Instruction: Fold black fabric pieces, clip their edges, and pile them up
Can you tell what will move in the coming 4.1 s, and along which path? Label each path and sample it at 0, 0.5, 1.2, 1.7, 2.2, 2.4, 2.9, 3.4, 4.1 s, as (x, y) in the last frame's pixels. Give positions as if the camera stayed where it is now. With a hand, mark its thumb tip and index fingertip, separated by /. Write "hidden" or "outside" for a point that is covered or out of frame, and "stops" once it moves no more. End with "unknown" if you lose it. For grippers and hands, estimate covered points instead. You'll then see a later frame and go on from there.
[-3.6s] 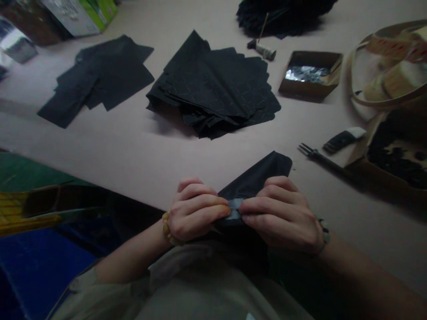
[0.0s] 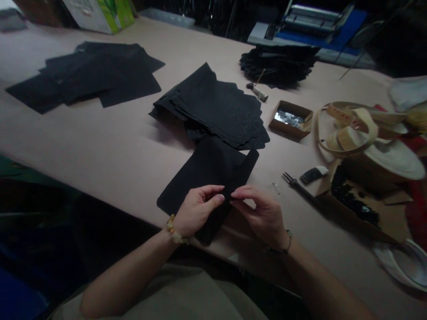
black fabric piece: (207, 182) (208, 183) (209, 183) (212, 185) (212, 184) (222, 183) (229, 189) (224, 192) (223, 192)
small black clip: (230, 197) (233, 198) (234, 197) (232, 201) (234, 204) (237, 206) (235, 218) stops
left hand: (226, 195)/(228, 189) (229, 197)/(229, 194) (231, 196)/(230, 195) (230, 199)/(233, 199) (231, 208)/(233, 204) (229, 212)/(237, 206) (226, 223)/(233, 220) (222, 227)/(231, 223) (221, 231)/(228, 225)
right hand: (234, 201)/(232, 198) (234, 202)/(235, 198) (233, 200)/(235, 195) (234, 205)/(236, 204) (235, 204)/(238, 195) (243, 203)/(244, 200) (250, 221)/(240, 227) (246, 223)/(237, 229) (249, 227)/(241, 232)

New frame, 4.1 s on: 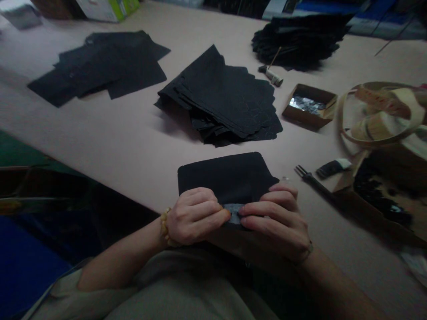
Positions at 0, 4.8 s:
black fabric piece: (217, 91) outside
left hand: (223, 224)/(231, 218) outside

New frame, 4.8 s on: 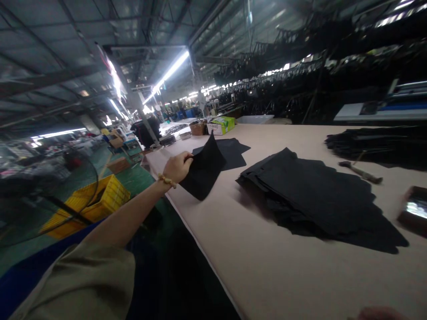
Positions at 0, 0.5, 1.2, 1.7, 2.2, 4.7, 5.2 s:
black fabric piece: (204, 169) (315, 264) (320, 288) (317, 290) (317, 290) (329, 292) (320, 286)
left hand: (194, 159)/(198, 159) (320, 299)/(325, 301) outside outside outside outside outside

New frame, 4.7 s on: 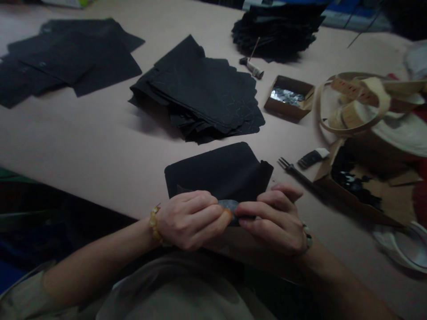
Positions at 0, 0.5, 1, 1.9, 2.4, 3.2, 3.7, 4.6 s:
black fabric piece: (219, 178) (214, 176) (220, 176) (221, 177) (218, 176) (218, 179) (215, 180) (215, 251)
small black clip: (234, 213) (230, 212) (231, 212) (231, 213) (231, 213) (227, 216) (226, 220) hidden
left hand: (222, 222)/(229, 215) (221, 216)/(221, 209) (221, 215)/(223, 210) (220, 219)/(224, 214) (221, 215)/(225, 207) (222, 215)/(220, 209) (219, 221)/(215, 217) (219, 241)/(202, 241)

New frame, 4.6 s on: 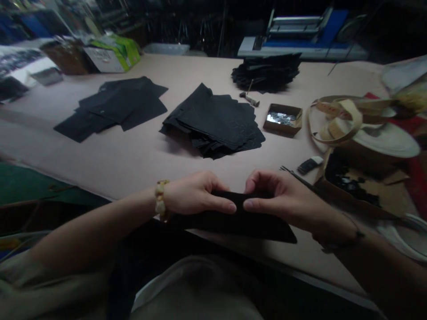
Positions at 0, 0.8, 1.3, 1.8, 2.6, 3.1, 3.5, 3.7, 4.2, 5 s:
black fabric piece: (237, 218) (197, 220) (109, 83) (130, 106) stops
black fabric piece: (212, 116) (212, 116) (212, 116) (217, 117) (195, 146) (175, 173) (207, 209) (209, 207) (212, 208) (207, 203)
small black clip: hidden hidden hidden hidden hidden (318, 163) (229, 194) (232, 196) (235, 198) (236, 202)
left hand: (239, 212)/(227, 218) (187, 186)/(174, 186) (149, 96)/(145, 98) (212, 102)/(199, 105) unknown
right hand: (242, 206)/(248, 196) (195, 188)/(204, 175) unknown

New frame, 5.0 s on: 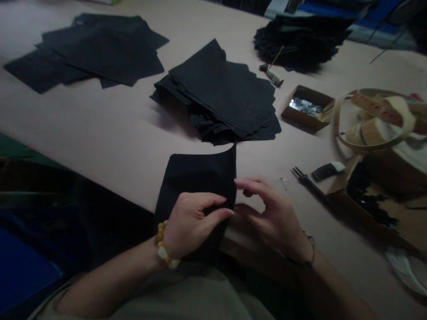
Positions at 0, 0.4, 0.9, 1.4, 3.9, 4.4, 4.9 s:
black fabric piece: (199, 200) (211, 193) (216, 188) (214, 185) (110, 48) stops
black fabric piece: (217, 86) (217, 86) (217, 86) (217, 86) (236, 94) (232, 85) outside
small black clip: (237, 208) (237, 211) (239, 220) (236, 215) hidden hidden hidden
small black clip: hidden hidden hidden hidden hidden (281, 169) (268, 174)
left hand: (233, 211)/(229, 205) (228, 220)/(238, 215) (228, 227)/(237, 224) (225, 223)/(232, 221) (219, 57)/(214, 52) (212, 47)/(204, 45) (154, 33)/(155, 37)
right hand: (239, 203)/(235, 184) (250, 212)/(243, 222) (252, 224)/(245, 232) (252, 222)/(243, 228) (392, 166)/(391, 164) (281, 171)/(274, 164) (267, 179)/(266, 174)

